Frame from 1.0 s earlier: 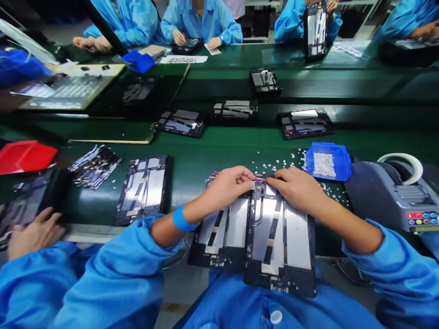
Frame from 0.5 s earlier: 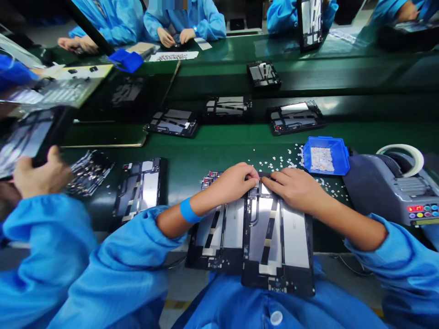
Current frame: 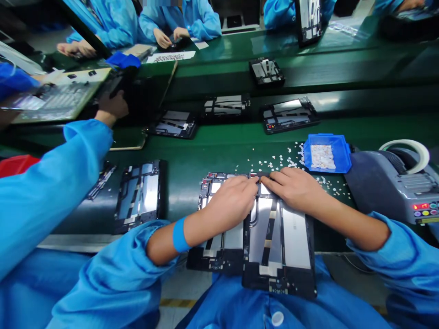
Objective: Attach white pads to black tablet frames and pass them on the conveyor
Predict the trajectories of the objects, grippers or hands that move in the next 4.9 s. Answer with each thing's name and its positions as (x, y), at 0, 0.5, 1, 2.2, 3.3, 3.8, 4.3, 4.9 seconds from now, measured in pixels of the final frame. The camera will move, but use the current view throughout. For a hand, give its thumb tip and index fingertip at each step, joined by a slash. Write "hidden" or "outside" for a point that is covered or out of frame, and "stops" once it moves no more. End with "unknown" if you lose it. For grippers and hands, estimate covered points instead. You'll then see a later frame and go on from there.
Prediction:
black tablet frame: (279, 238) (279, 238) (279, 238) (279, 238) hidden (204, 217) (139, 194) (141, 193)
left hand: (252, 194)/(257, 191) (252, 189)/(252, 195) (255, 182)/(257, 185) (255, 178)/(257, 178) (270, 234)/(259, 208) (165, 193)/(166, 164) (133, 175)/(130, 167) (252, 180)/(256, 180)

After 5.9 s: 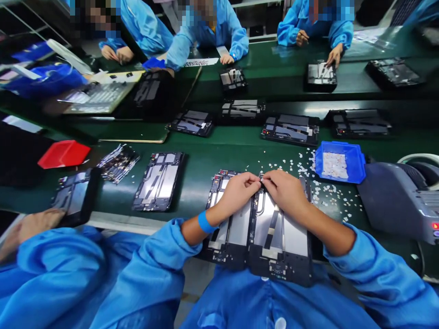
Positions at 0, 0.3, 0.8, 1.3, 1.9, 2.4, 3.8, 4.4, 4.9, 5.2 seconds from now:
left hand: (259, 184)/(261, 185) (257, 186)/(260, 190) (261, 185)/(260, 186) (259, 186)/(257, 185) (261, 185)/(255, 184) (261, 187)/(259, 187) (254, 184)/(263, 178) (257, 185)/(261, 185) (249, 176)/(259, 172) (260, 174)/(265, 174)
right hand: (264, 181)/(262, 182) (265, 184)/(262, 184) (322, 166)/(321, 170) (266, 186)/(265, 189) (315, 168)/(313, 173) (270, 185)/(268, 188) (270, 176)/(273, 183) (273, 176)/(272, 180) (272, 189)/(262, 184) (289, 187)/(276, 180)

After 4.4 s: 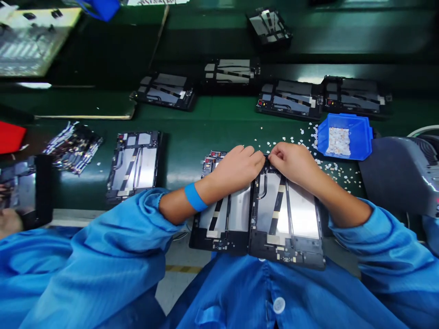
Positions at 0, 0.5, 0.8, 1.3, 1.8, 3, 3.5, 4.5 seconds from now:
small strip of white tape: hidden hidden hidden outside (422, 214) hidden hidden hidden
left hand: (256, 167)/(261, 167) (247, 158)/(258, 152) (259, 155)/(264, 154) (269, 162)/(261, 160) (268, 162)/(263, 156) (258, 177)/(260, 180) (265, 165)/(265, 169) (263, 163)/(264, 167)
right hand: (273, 157)/(272, 161) (273, 171)/(261, 165) (295, 168)/(279, 161) outside (420, 214)/(413, 219) (281, 170)/(271, 164) stops

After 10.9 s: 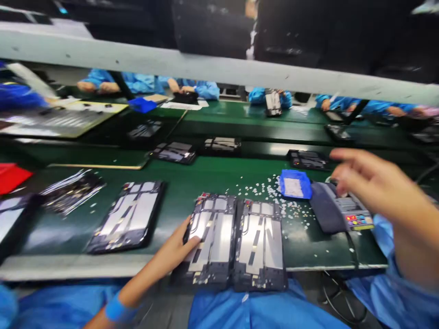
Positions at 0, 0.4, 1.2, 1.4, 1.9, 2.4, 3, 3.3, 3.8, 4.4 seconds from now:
left hand: (197, 238)/(195, 220) (197, 240)/(196, 222) (243, 206)/(248, 206) (242, 203)/(245, 203) (241, 203)/(241, 206) (243, 210)/(244, 206) (244, 209)/(246, 211) (244, 209)/(244, 211) (243, 211)/(245, 216) (241, 208)/(242, 210)
right hand: (334, 171)/(328, 156) (276, 243)/(273, 227) (282, 238)/(278, 227) (283, 230)/(279, 220) (262, 211)/(255, 207) (247, 207)/(245, 207) (247, 208)/(243, 208) (247, 207)/(243, 209) (249, 209)/(245, 214) (297, 187)/(297, 189)

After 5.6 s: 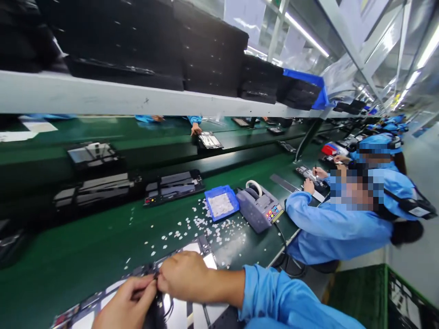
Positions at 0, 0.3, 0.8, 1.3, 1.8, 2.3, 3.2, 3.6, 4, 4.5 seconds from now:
small strip of white tape: hidden hidden hidden hidden hidden hidden hidden (276, 224) (273, 226) (241, 247)
left hand: (153, 285)/(152, 286) (151, 291)/(153, 294) (158, 290)/(160, 286) (147, 296)/(153, 287) (149, 295)/(156, 281) (149, 293)/(158, 280) (151, 291)/(164, 283) (146, 282)/(160, 270) (145, 284)/(160, 271) (175, 283)/(179, 274)
right hand: (155, 283)/(163, 276) (169, 274)/(169, 279) (211, 228)/(207, 227) (170, 264)/(172, 271) (169, 263)/(175, 269) (169, 263)/(175, 269) (258, 235)/(254, 232) (276, 220)/(278, 224) (273, 221)/(275, 225) (242, 249)/(242, 253)

